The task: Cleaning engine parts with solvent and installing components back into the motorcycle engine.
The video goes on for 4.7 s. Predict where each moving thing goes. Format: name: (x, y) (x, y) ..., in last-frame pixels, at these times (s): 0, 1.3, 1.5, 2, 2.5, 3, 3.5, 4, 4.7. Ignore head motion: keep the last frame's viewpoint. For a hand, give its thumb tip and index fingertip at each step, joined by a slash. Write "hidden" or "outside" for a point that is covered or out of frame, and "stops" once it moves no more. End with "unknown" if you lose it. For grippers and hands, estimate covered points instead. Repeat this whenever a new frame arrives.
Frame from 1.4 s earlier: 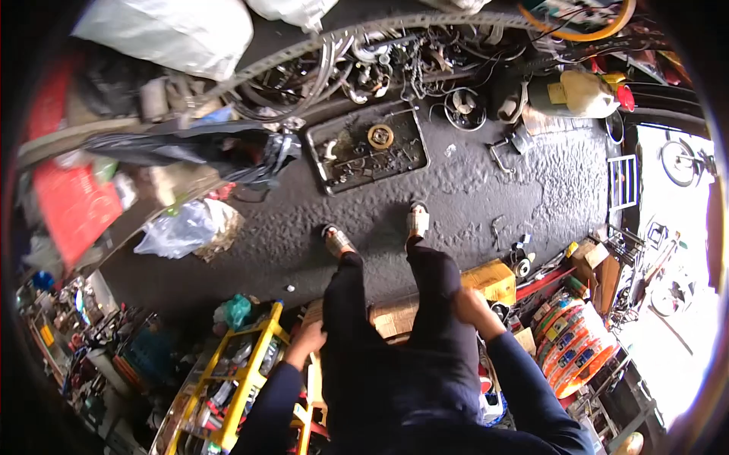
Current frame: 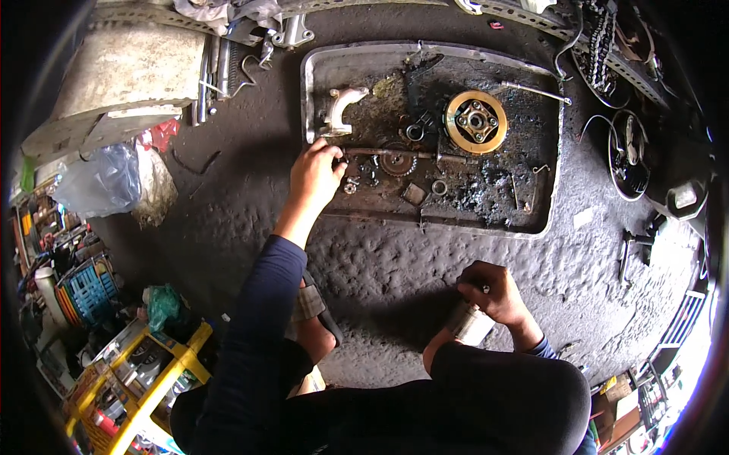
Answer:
small black splined metal collar: hidden (353, 172) (437, 186) (621, 389) hidden hidden hidden hidden hidden
left hand: (345, 165)/(339, 155) (278, 189)/(277, 181) (389, 173)/(401, 163) (630, 383)/(632, 366) unknown
right hand: (463, 289)/(466, 282) (348, 190)/(354, 160) (434, 206)/(454, 168) (611, 393)/(636, 381) unknown

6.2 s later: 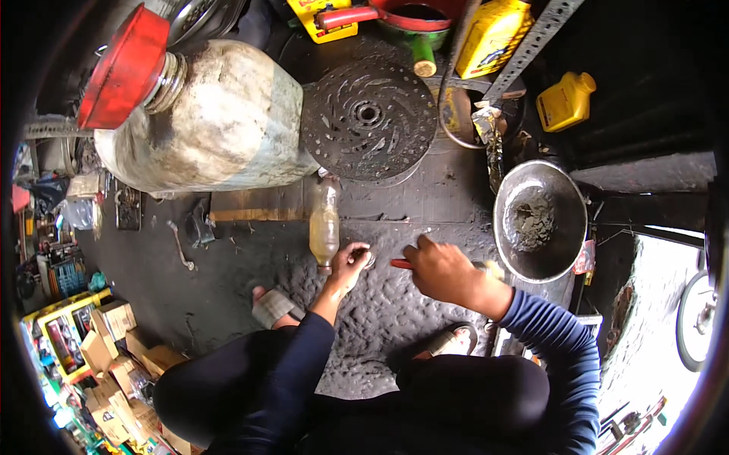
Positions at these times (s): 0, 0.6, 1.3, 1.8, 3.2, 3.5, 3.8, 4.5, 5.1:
small black splined metal collar: (362, 257) (360, 297) (483, 215) (535, 225) (534, 225) (527, 219) (528, 218) (546, 233) (531, 220)
paintbrush with red-tipped handle: (444, 267) (478, 265) stops
clear plastic solvent bottle: (325, 222) (290, 217) (546, 250) (595, 274) (586, 280) (578, 275) (578, 271) (583, 277) (580, 272)
left hand: (370, 253)/(369, 245) (371, 298)/(369, 292) (484, 203)/(488, 198) (545, 214)/(546, 212) (546, 210)/(541, 211) (539, 207)/(534, 210) (538, 208)/(536, 207) (547, 229)/(553, 224) (542, 208)/(544, 204)
right hand: (416, 269)/(414, 258) (285, 234)/(269, 226) (548, 266)/(558, 235) (591, 270)/(596, 264) (586, 280)/(594, 264) (582, 274)/(590, 259) (576, 271)/(585, 259) (584, 275)/(592, 263) (580, 273)/(589, 256)

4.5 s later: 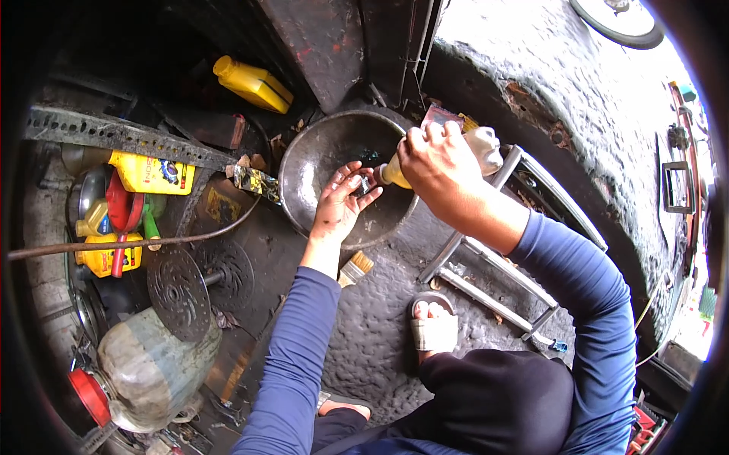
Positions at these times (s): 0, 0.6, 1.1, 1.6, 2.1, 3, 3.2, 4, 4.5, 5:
small black splined metal collar: (364, 182) (346, 190) (343, 190) (347, 196) (345, 196) (345, 180) (345, 181) (344, 187) (334, 183) (326, 190)
clear plastic solvent bottle: (440, 160) (428, 164) (430, 166) (422, 170) (424, 169) (430, 152) (430, 157) (421, 165) (425, 159) (429, 170)
left hand: (359, 180)/(361, 168) (338, 172)/(339, 165) (338, 171)/(340, 161) (337, 171)/(345, 171) (339, 176)/(343, 173) (361, 172)/(360, 175) (361, 186)/(356, 183) (337, 165)/(338, 168) (324, 164)/(331, 169) (308, 166)/(317, 168)
right hand: (423, 169)/(416, 148) (416, 174)/(402, 151) (417, 173)/(406, 148) (414, 176)/(396, 149) (413, 177)/(401, 153) (410, 164)/(406, 144) (411, 162)/(405, 141) (399, 171)/(401, 158) (401, 177)/(397, 158) (407, 185)/(400, 160)

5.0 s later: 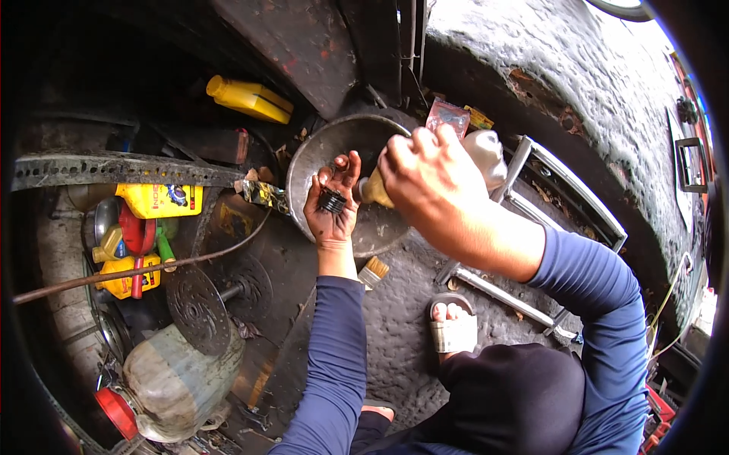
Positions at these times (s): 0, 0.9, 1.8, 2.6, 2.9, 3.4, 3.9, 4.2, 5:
small black splined metal collar: (331, 201) hidden hidden hidden hidden hidden (601, 291) hidden hidden
clear plastic solvent bottle: (433, 173) (428, 129) (440, 155) stops
red air blow gun with hose: hidden hidden (690, 261) (690, 261) (678, 268) (697, 275) (681, 274) (663, 283) (661, 277)
left hand: (311, 178)/(321, 180) (353, 164)/(344, 171) (292, 237)/(290, 246) (626, 175)/(626, 178) (609, 199)/(610, 205) (597, 280)/(596, 285) (599, 269)/(600, 273) (576, 299)/(575, 300) (582, 319)/(575, 319)
right hand: (411, 191)/(401, 166) (426, 157)/(429, 114) (494, 293)/(512, 264) (680, 277)/(677, 284) (670, 262)/(669, 266) (696, 291)/(696, 289) (672, 294)/(666, 292) (654, 294)/(649, 295) (651, 296)/(645, 303)

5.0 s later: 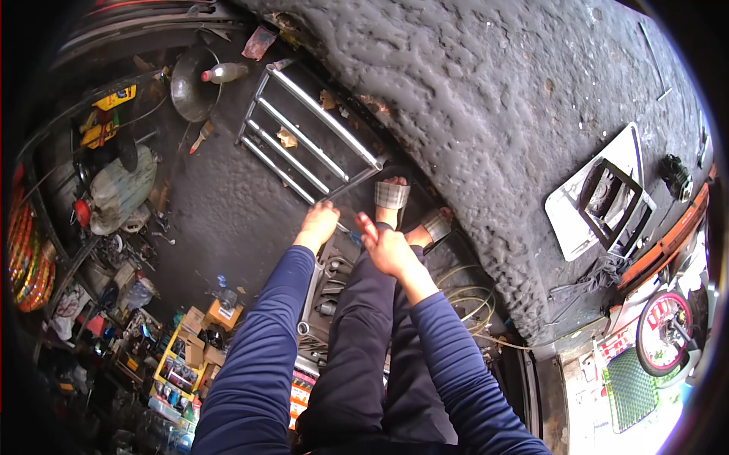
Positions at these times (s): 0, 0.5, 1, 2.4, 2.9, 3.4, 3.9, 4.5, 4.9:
small black splined metal collar: hidden (321, 223) (317, 225) hidden (328, 238) hidden hidden hidden hidden
red air blow gun with hose: (367, 227) (352, 241) (358, 255) (380, 255) (392, 263) (473, 322) hidden hidden hidden
left hand: (334, 216)/(333, 214) (322, 210)/(323, 212) (317, 214)/(323, 217) (327, 245)/(329, 242) (339, 224)/(338, 226) (395, 225)/(388, 226) (438, 194)/(432, 186) (362, 171)/(355, 168) (231, 264)/(223, 266)
right hand: (361, 237)/(371, 243) (351, 257)/(365, 257) (358, 265)/(373, 267) (377, 265)/(386, 272) (384, 269)/(389, 275) (442, 299)/(437, 295) (408, 398)/(403, 399) (372, 405)/(368, 406) (387, 425)/(387, 426)

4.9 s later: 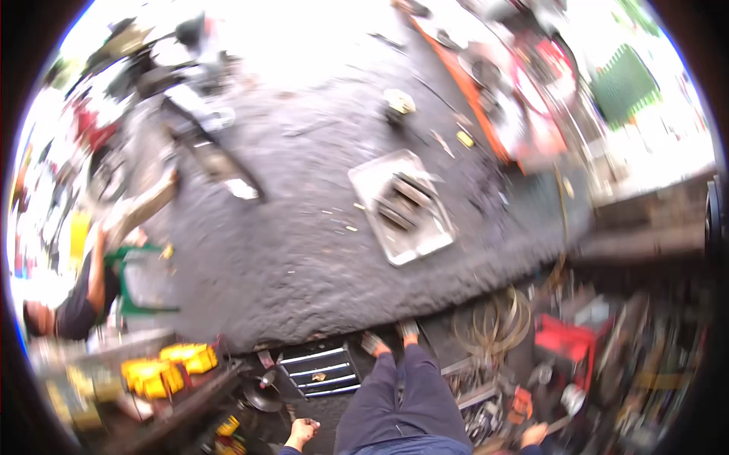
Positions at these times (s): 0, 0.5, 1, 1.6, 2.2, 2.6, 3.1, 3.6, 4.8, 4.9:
small black splined metal collar: hidden hidden hidden hidden outside outside outside (160, 12) (170, 39) (171, 42)
orange-handled circlip pliers: (522, 404) (433, 240) outside outside outside outside outside (161, 20) (136, 77) (141, 85)
left hand: (324, 414)/(323, 418) (317, 380)/(317, 383) (225, 189)/(228, 196) outside/(252, 0) outside outside outside (159, 17)/(157, 17) (169, 36)/(170, 39) (170, 46)/(169, 46)
right hand: (540, 423)/(544, 423) (450, 249)/(457, 248) unknown

